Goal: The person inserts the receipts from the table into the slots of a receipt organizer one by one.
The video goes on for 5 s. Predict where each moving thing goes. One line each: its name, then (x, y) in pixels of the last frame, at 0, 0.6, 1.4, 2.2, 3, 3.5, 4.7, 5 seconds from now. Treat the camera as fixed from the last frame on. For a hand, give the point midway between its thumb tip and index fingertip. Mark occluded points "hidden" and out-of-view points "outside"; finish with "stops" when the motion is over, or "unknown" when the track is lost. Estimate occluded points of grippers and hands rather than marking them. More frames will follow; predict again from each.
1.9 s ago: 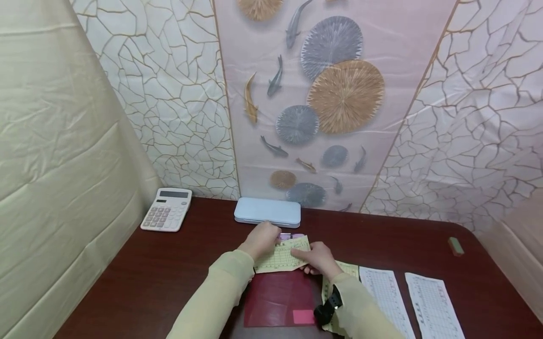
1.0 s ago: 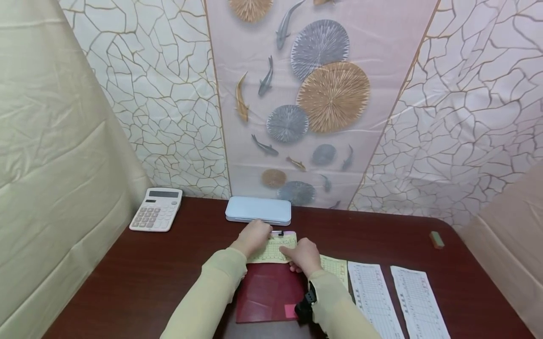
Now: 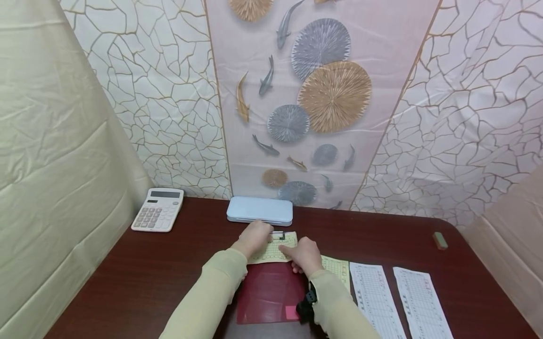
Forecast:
yellow paper receipt: (339, 274) (339, 274) (339, 274) (339, 274) (331, 289) (327, 288) (306, 267) (291, 259)
right hand: (289, 252) (297, 251) (317, 250) (336, 260) (333, 259) (335, 257) (344, 257) (331, 255)

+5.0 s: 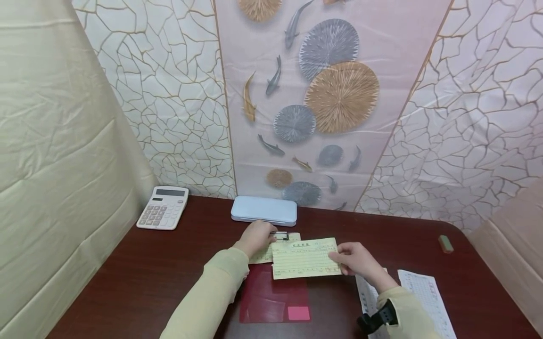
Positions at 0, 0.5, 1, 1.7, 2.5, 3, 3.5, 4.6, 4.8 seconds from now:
yellow paper receipt: (305, 259) (296, 264) (283, 260) (277, 257) (275, 257) (276, 256) (276, 251) stops
right hand: (336, 256) (325, 260) (313, 258) (303, 257) (302, 253) (297, 255) (296, 252) stops

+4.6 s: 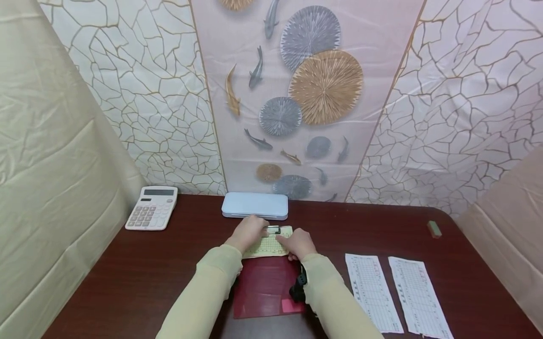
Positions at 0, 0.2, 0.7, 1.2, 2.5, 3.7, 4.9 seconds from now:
white paper receipt: (372, 292) (372, 292) (372, 292) (372, 292) (367, 292) (340, 274) (302, 253)
right hand: (287, 243) (287, 244) (296, 245) (313, 245) (366, 256) (368, 257) (336, 248)

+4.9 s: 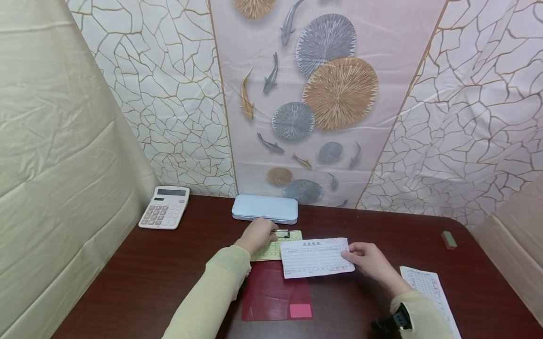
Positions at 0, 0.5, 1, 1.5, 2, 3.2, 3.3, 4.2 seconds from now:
white paper receipt: (316, 257) (296, 256) (283, 254) (277, 254) (277, 256) (275, 257) (276, 255) (277, 247)
right hand: (346, 254) (327, 252) (312, 252) (302, 251) (300, 255) (295, 254) (297, 254) (297, 248)

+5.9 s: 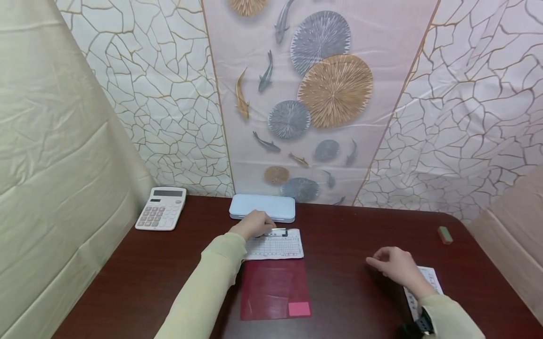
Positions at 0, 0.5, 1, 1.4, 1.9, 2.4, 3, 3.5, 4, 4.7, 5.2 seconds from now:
white paper receipt: (428, 282) (428, 282) (428, 303) (424, 302) (414, 303) (407, 307) (383, 282) (366, 273) (338, 263) (304, 256) (286, 256)
right hand: (373, 260) (420, 274) (428, 271) (417, 269) (413, 271) (415, 278) (405, 269) (391, 264) (363, 257) (330, 251) (316, 252)

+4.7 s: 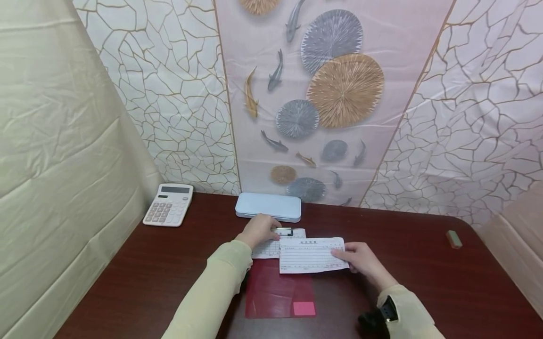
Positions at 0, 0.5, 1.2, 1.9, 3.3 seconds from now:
white paper receipt: (313, 255) (297, 256) (283, 255) (281, 254) (279, 244)
right hand: (336, 252) (322, 253) (307, 248) (306, 248) (300, 241)

